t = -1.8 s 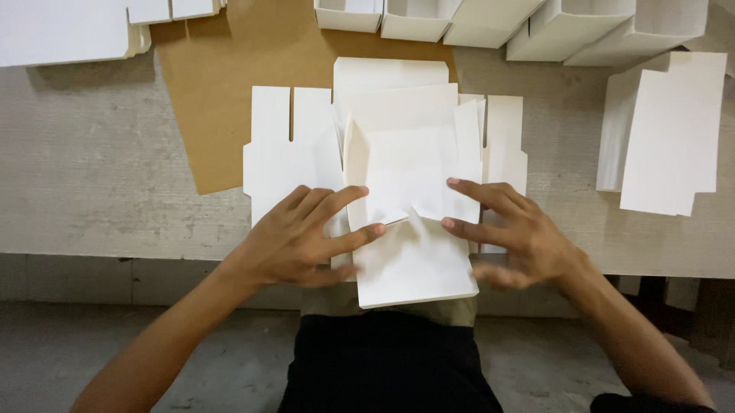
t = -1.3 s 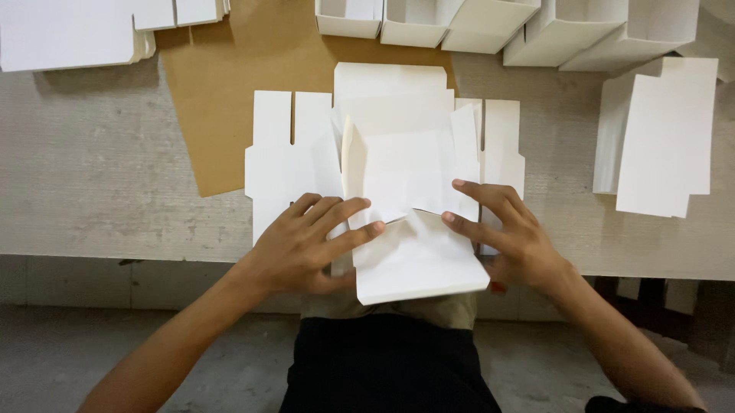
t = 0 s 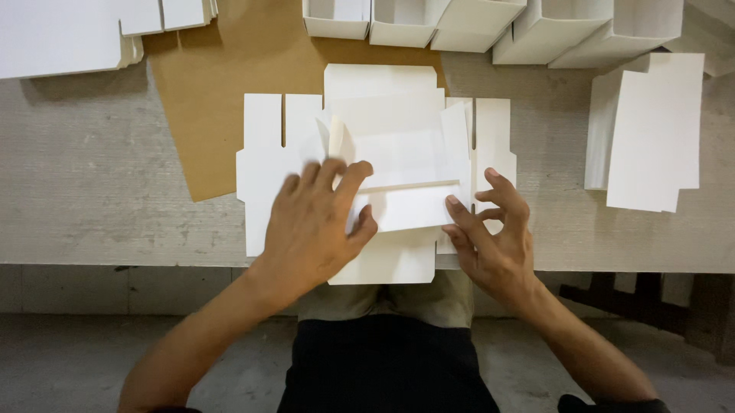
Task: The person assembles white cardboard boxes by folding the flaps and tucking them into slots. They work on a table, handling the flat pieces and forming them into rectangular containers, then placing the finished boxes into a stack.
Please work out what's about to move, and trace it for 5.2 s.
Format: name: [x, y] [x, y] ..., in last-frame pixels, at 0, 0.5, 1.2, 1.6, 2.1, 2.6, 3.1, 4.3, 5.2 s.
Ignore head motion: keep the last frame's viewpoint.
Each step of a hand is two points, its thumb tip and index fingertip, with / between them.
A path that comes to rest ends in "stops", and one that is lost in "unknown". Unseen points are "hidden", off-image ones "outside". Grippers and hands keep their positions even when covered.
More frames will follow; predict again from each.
white cardboard box: [396, 166] [396, 146] [393, 169] [397, 167] [396, 188] [396, 187] [400, 191] [387, 180] [388, 178]
left hand: [366, 209]/[369, 169] [442, 199]/[447, 184] [364, 239]/[339, 232] [358, 224]/[341, 229] [378, 249]/[376, 243] [363, 251]/[372, 239] [357, 257]/[368, 249] [373, 260]/[372, 243] [401, 269]/[390, 246]
right hand: [449, 220]/[450, 197] [442, 222]/[451, 198] [439, 223]/[459, 209] [466, 227]/[454, 225] [411, 271]/[406, 251] [409, 275]/[404, 257] [394, 273]/[403, 267] [416, 245]/[407, 246] [411, 252]/[407, 235]

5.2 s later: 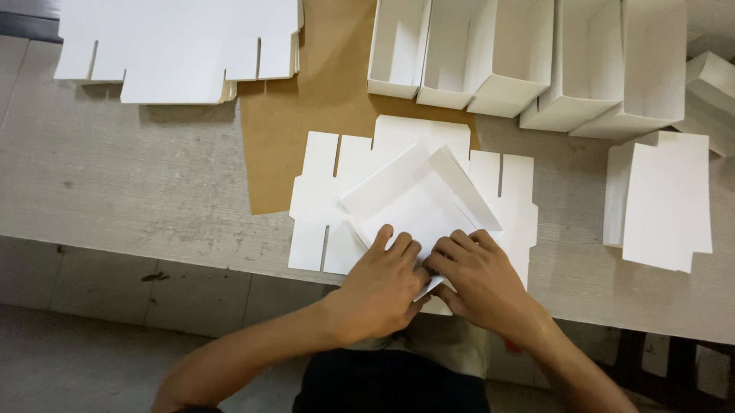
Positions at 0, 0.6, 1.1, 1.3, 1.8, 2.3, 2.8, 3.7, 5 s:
white cardboard box: [423, 216] [436, 210] [442, 215] [447, 220] [446, 215] [418, 258] [421, 253] [423, 244] [429, 252]
left hand: [428, 299]/[419, 277] [398, 274]/[390, 268] [414, 293]/[404, 269] [378, 244]/[391, 251] [416, 257]/[397, 254] [372, 261]/[371, 257] [389, 263]/[377, 257] [392, 252]/[405, 247] [359, 269]/[408, 265]
right hand: [437, 287]/[435, 270] [472, 269]/[483, 251] [464, 294]/[459, 255] [442, 291]/[445, 285] [425, 249]/[428, 211] [482, 289]/[462, 254] [446, 265]/[459, 252] [462, 243]/[448, 243] [485, 269]/[446, 256]

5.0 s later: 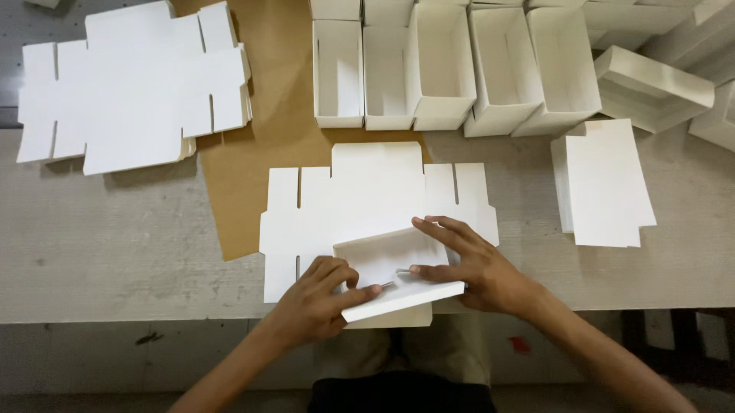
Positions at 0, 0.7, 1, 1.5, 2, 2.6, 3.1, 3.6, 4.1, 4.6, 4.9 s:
white cardboard box: [396, 271] [389, 259] [392, 258] [388, 260] [374, 257] [375, 254] [379, 254] [388, 265] [393, 261] stops
left hand: [334, 298]/[377, 287] [364, 275]/[351, 245] [368, 276]/[364, 263] [370, 295]/[346, 291] [395, 298]/[378, 293] [379, 282]/[371, 288] [371, 295]/[373, 286] [368, 290]/[355, 287] [360, 312]/[365, 295] [267, 198]/[261, 237] [381, 365]/[395, 302]
right hand: [454, 277]/[411, 272] [424, 267]/[442, 241] [425, 280]/[427, 253] [424, 284]/[441, 278] [393, 304]/[405, 295] [396, 321]/[413, 303] [397, 312]/[416, 302] [429, 297]/[436, 286] [436, 286]/[424, 270] [413, 294]/[412, 287] [408, 296]/[412, 284]

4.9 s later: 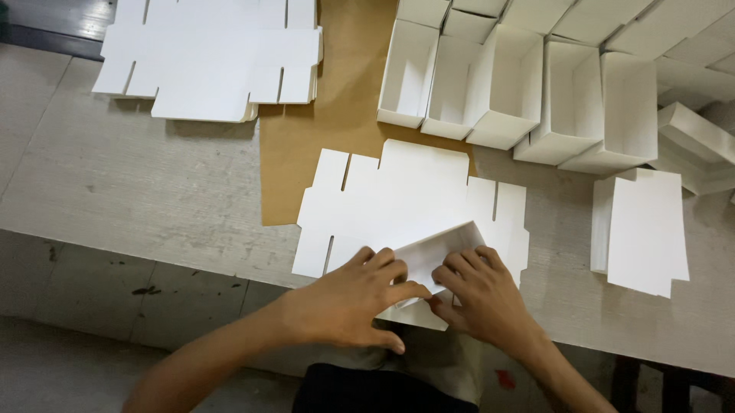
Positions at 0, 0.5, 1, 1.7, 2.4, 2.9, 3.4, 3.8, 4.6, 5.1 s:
white cardboard box: [431, 260] [429, 263] [435, 259] [434, 259] [432, 259] [432, 259] [432, 255] [435, 256] [423, 256] [449, 253]
left hand: [405, 353]/[427, 297] [260, 203]/[250, 98] [409, 335]/[430, 275] [407, 318]/[411, 286] [405, 321]/[408, 291] [407, 321]/[402, 297] [404, 291]/[405, 285] [402, 294]/[387, 281] [388, 254]/[396, 238] [424, 219]/[436, 202]
right hand: [433, 296]/[441, 285] [436, 297]/[442, 282] [433, 298]/[441, 283] [433, 298]/[444, 287] [433, 297]/[442, 286] [431, 299]/[442, 285] [433, 294]/[439, 277] [444, 287]/[457, 270] [574, 284]/[633, 240] [636, 265]/[639, 274]

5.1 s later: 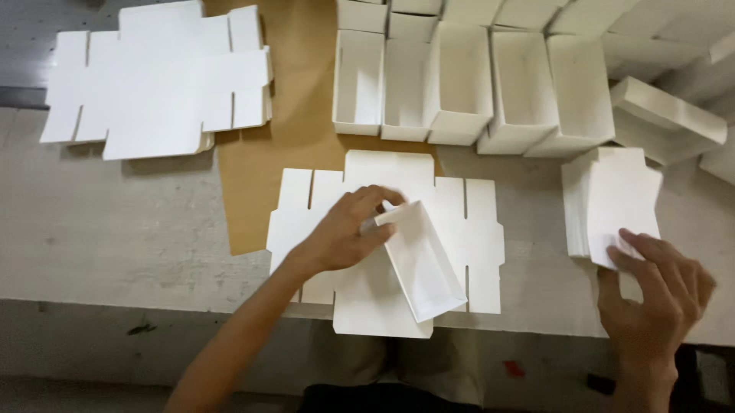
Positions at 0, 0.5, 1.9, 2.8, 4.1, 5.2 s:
white cardboard box: [420, 259] [395, 241] [388, 247] [387, 220] [413, 71] [410, 70]
white notched insert card: [620, 212] [526, 217] [391, 249] [392, 224] hidden hidden
left hand: [390, 228]/[401, 208] [357, 204]/[367, 192] [370, 212]/[374, 201] [375, 169]/[367, 174] [344, 142]/[330, 107] [404, 313]/[395, 249]
right hand: [608, 246]/[612, 255] [550, 311]/[536, 286] [378, 317]/[376, 290] [399, 280]/[392, 266] [402, 122]/[401, 108] [408, 344]/[406, 290]

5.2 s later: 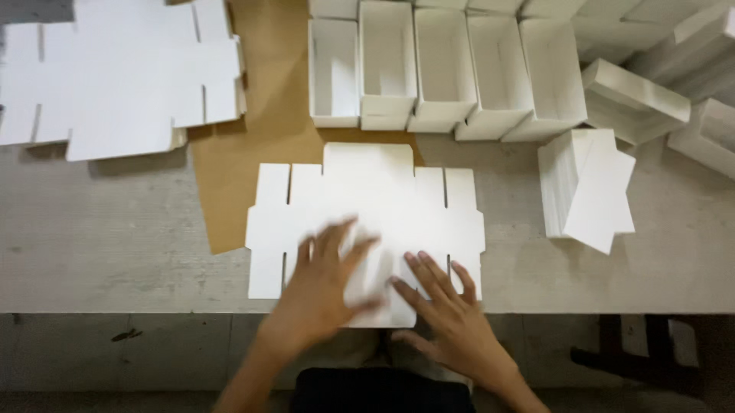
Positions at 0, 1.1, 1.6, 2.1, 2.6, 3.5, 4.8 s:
flat white slotted box blank: [366, 227] [374, 236] [380, 235] [378, 236] [377, 235] [378, 226] [378, 225]
left hand: [388, 302]/[377, 240] [369, 350]/[371, 279] [340, 288]/[356, 277] [379, 386]/[384, 270] [384, 372]/[390, 255] [329, 270]/[335, 261] [356, 242]/[336, 205]
right hand: [394, 333]/[390, 279] [415, 306]/[411, 284] [430, 288]/[410, 268] [434, 278]/[411, 270] [424, 281]/[410, 267] [427, 274]/[412, 253] [395, 245]/[411, 193]

